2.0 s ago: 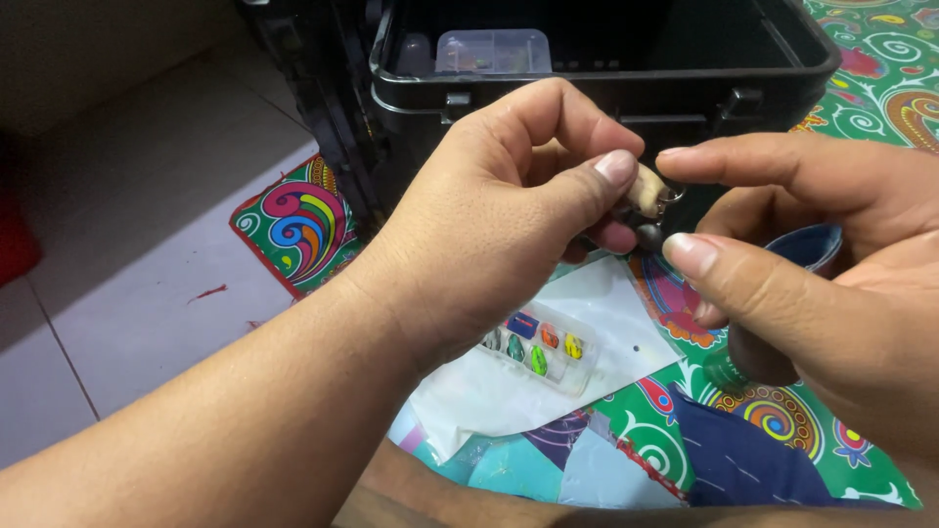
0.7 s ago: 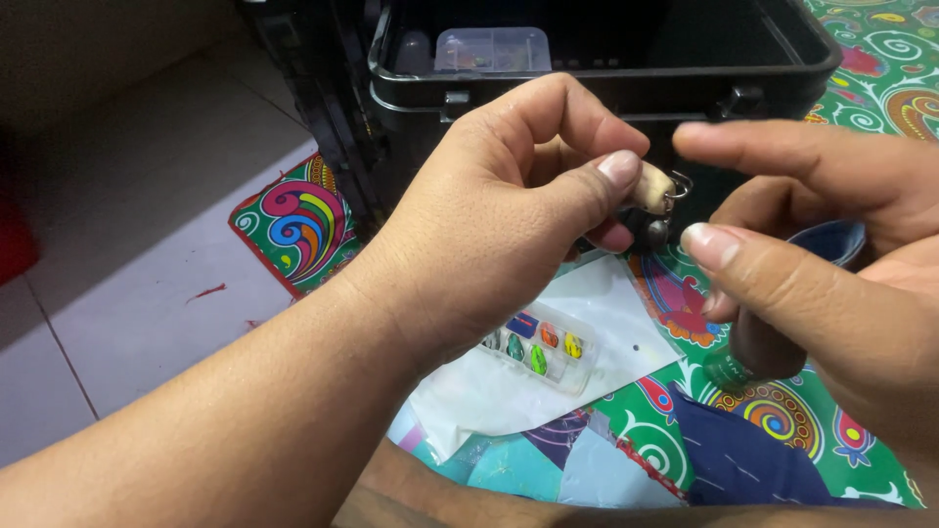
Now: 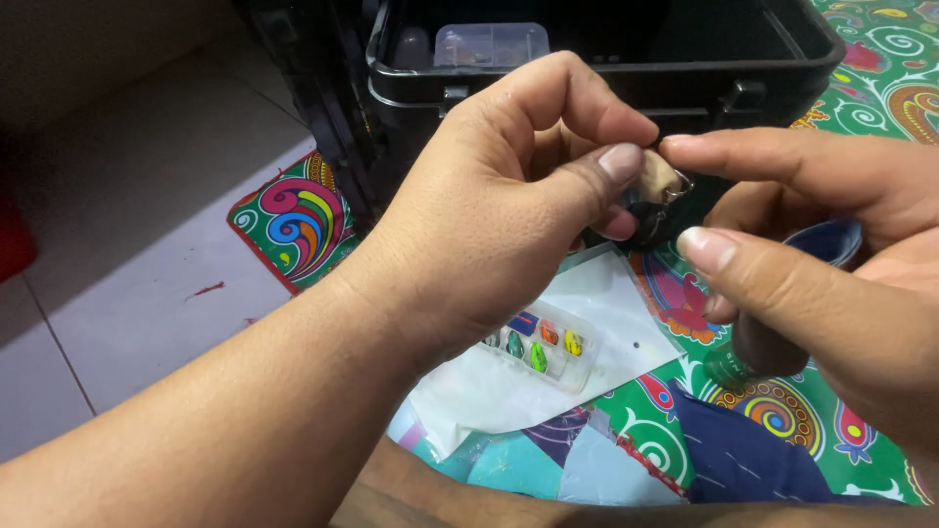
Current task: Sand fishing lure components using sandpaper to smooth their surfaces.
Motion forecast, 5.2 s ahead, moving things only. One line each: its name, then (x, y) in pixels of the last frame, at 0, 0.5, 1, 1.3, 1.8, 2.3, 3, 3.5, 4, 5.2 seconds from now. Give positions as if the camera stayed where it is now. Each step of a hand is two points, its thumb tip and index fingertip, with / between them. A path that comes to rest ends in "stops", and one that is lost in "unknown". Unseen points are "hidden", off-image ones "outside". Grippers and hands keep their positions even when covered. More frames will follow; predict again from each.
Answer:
cream fishing lure: (659, 177) (662, 181) (656, 189) (658, 189) (663, 187) (663, 192) (699, 170) (694, 181) (683, 193) (668, 189)
folded maroon sandpaper: (778, 315) (773, 315) (776, 314) (776, 316) (772, 319) (764, 333) (770, 305) (766, 311) (759, 316) (758, 315)
left hand: (630, 166)/(638, 150) (632, 170)/(638, 158) (626, 173)/(633, 168) (626, 175)/(629, 171) (628, 178)/(630, 174) (630, 183)/(624, 177) (669, 183)/(662, 148) (643, 221)/(650, 210) (622, 240)/(642, 237) (634, 207)/(646, 195)
right hand: (716, 258)/(678, 155) (719, 266)/(684, 121) (714, 268)/(676, 164) (719, 263)/(682, 156) (717, 268)/(686, 133) (708, 276)/(675, 118) (730, 206)/(729, 144) (723, 212)/(707, 146) (721, 219)/(696, 161) (728, 216)/(709, 170)

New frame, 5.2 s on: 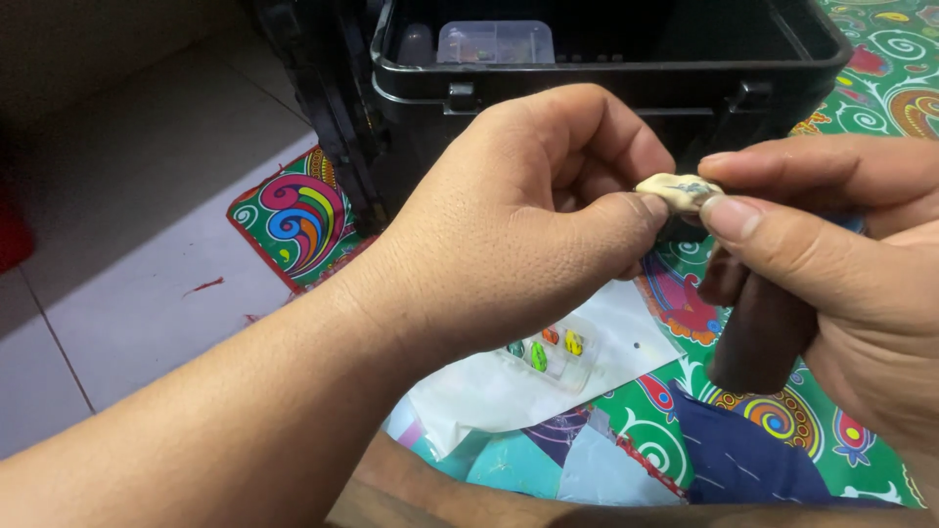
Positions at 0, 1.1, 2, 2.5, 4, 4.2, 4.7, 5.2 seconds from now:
cream fishing lure: (678, 192) (592, 295) hidden hidden hidden hidden hidden hidden
folded maroon sandpaper: (766, 320) (728, 388) (708, 416) (703, 412) stops
clear lure box with blue latch: (543, 353) (543, 353) (572, 338) (572, 339) (565, 318) (566, 316) (571, 326) (572, 327)
left hand: (646, 210)/(658, 199) (579, 296)/(578, 298) (548, 349)/(548, 341) (546, 370)/(549, 354) (547, 364)/(556, 366) (542, 366)/(549, 365) (541, 370)/(542, 354) (545, 367)/(542, 349)
right hand: (737, 220)/(718, 173) (612, 305)/(604, 296) (611, 314)/(603, 316) (612, 317)/(602, 313) stops

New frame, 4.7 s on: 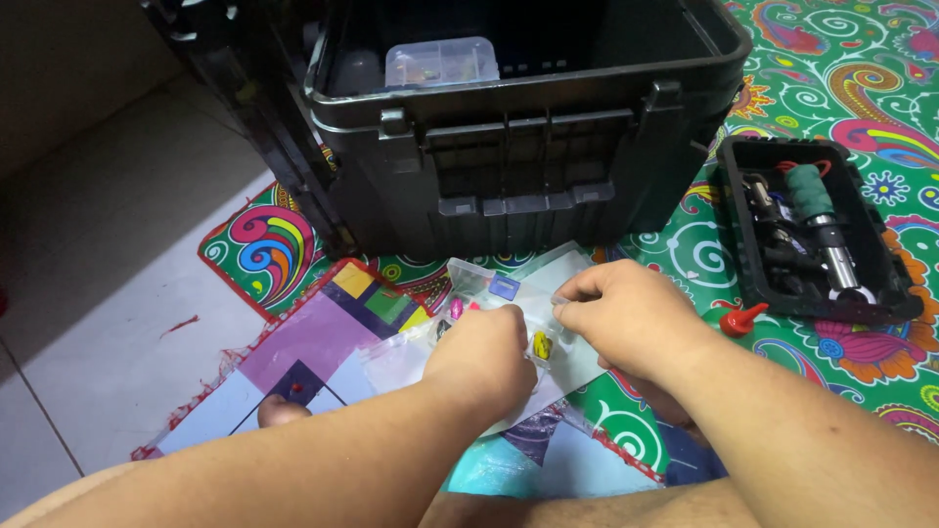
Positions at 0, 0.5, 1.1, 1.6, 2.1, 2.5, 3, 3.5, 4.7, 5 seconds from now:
clear lure box with blue latch: (527, 329) (527, 329) (504, 317) (521, 323) (518, 325) (514, 329) (514, 330) (514, 332) (529, 343) (467, 344)
left hand: (512, 373)/(513, 357) (515, 370)/(512, 353) (516, 376)/(522, 384) (501, 371)/(498, 364) (511, 372)/(503, 365) (509, 376)/(486, 359) (503, 378)/(480, 365) (507, 379)/(478, 359) (508, 322)/(498, 321) (517, 317)/(511, 332)
right hand: (567, 319)/(559, 313) (566, 319)/(559, 313) (564, 321)/(558, 314) (560, 320)/(557, 314) (560, 321)/(557, 316) (557, 322)/(552, 316) (559, 323)/(557, 314) (556, 323)/(555, 313) (560, 305)/(558, 301) (567, 305)/(566, 295)

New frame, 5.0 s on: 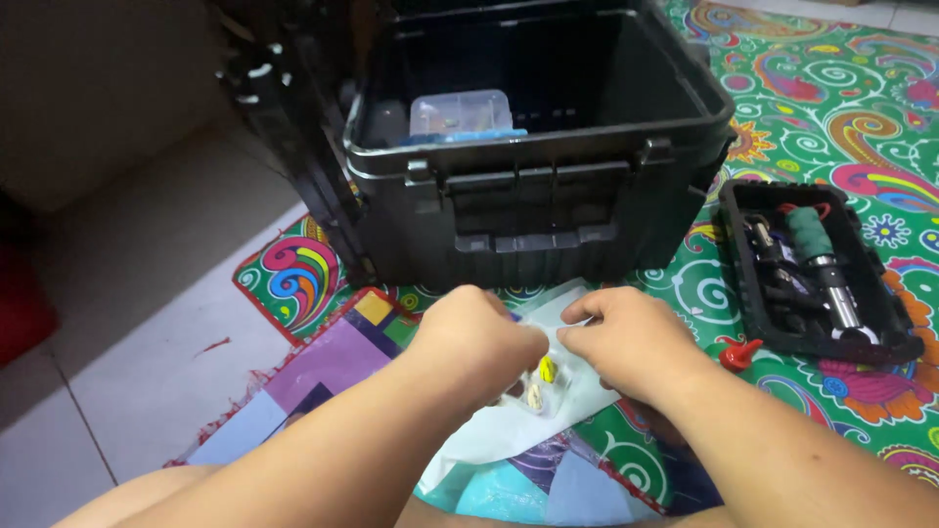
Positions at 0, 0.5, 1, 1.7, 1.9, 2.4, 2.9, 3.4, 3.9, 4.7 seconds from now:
orange fishing lure: hidden (533, 261) (538, 245) (534, 240) (528, 235) (524, 244) (521, 243) (547, 234) (569, 246) (563, 268)
folded maroon sandpaper: (657, 422) (642, 386) (638, 367) (638, 369) (642, 372) (621, 284) (621, 286) (642, 358) (641, 365) (655, 370)
left hand: (521, 352)/(515, 366) (515, 244)/(528, 246) (512, 228)/(524, 240) (508, 215)/(518, 231) (504, 210)/(509, 230) (510, 219)/(511, 247) (507, 215)/(511, 242) (513, 219)/(519, 232) (546, 258)/(543, 255) (542, 242)/(544, 272)
right hand: (569, 340)/(569, 329) (566, 290)/(545, 256) (565, 281)/(545, 230) (565, 283)/(539, 232) (567, 278)/(545, 233) (557, 285)/(534, 250) (560, 286)/(536, 244) (587, 260)/(571, 255) (606, 261)/(579, 264) (620, 269)/(595, 278)

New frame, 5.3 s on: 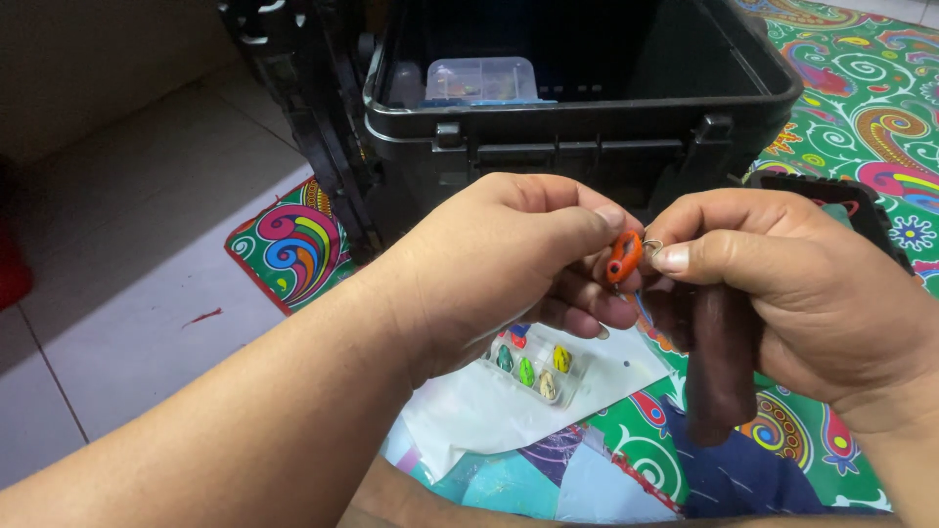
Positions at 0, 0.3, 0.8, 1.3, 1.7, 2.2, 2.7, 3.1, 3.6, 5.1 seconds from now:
orange fishing lure: (624, 257) (618, 276) (631, 279) (629, 263) (619, 256) (636, 222) (635, 221) (635, 221) (634, 220) hidden
folded maroon sandpaper: (722, 356) (719, 357) (712, 353) (723, 342) (753, 359) (754, 344) (748, 342) (746, 340) (792, 308) (746, 334)
left hand: (607, 222)/(631, 248) (617, 240)/(618, 257) (615, 252)/(628, 253) (611, 234)/(608, 246) (590, 233)/(601, 242) (607, 216)/(619, 214) (626, 222)/(638, 219) (628, 230)/(637, 226) (600, 221)/(611, 218) (637, 239)/(641, 240)
right hand: (678, 257)/(650, 272) (667, 263)/(641, 276) (661, 252)/(641, 273) (745, 184)/(675, 234) (714, 230)/(668, 219) (713, 215)/(669, 238) (699, 223)/(668, 215) (701, 223)/(687, 209) (772, 180)/(764, 162) (723, 218)/(715, 197)

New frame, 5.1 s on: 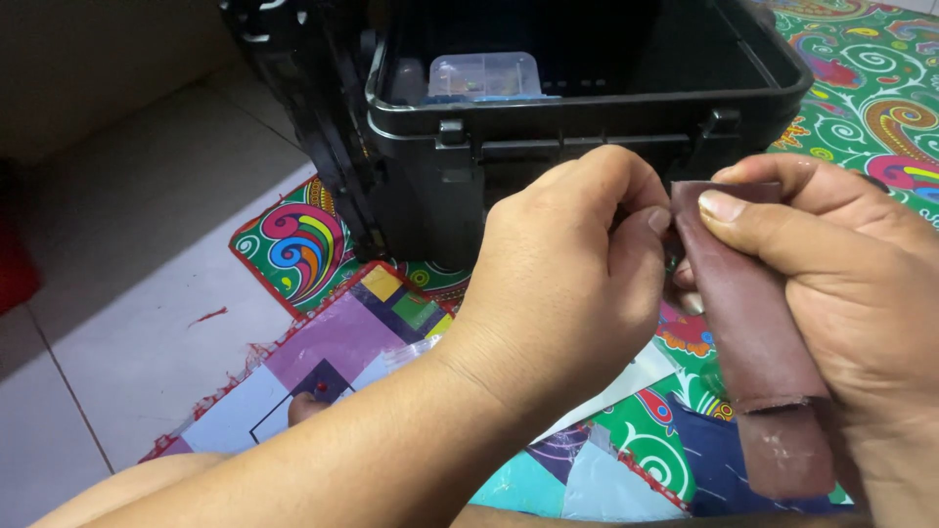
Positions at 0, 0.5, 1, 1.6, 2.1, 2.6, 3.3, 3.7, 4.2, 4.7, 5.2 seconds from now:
orange fishing lure: hidden (648, 212) hidden hidden hidden (670, 240) (682, 272) (685, 278) (664, 232) (676, 260) (691, 220)
folded maroon sandpaper: (754, 329) (765, 316) (752, 336) (810, 353) (784, 342) (823, 260) (826, 337) (827, 339) (841, 314) (846, 295) (788, 338)
left hand: (642, 232)/(645, 233) (613, 215)/(622, 209) (636, 222)/(646, 210) (646, 245)/(674, 209) (661, 263)/(693, 227) (637, 238)/(645, 230) (648, 257)/(652, 262) (653, 267)/(660, 257) (630, 215)/(635, 210) (643, 245)/(649, 248) (647, 237)/(657, 227)
right hand: (730, 210)/(721, 189) (730, 197)/(729, 176) (719, 208)/(708, 197) (718, 226)/(700, 202) (738, 211)/(718, 196) (809, 171)/(806, 106) (741, 228)/(722, 222) (740, 217)/(712, 220) (763, 228)/(739, 219) (820, 199)/(770, 184) (748, 206)/(693, 224)

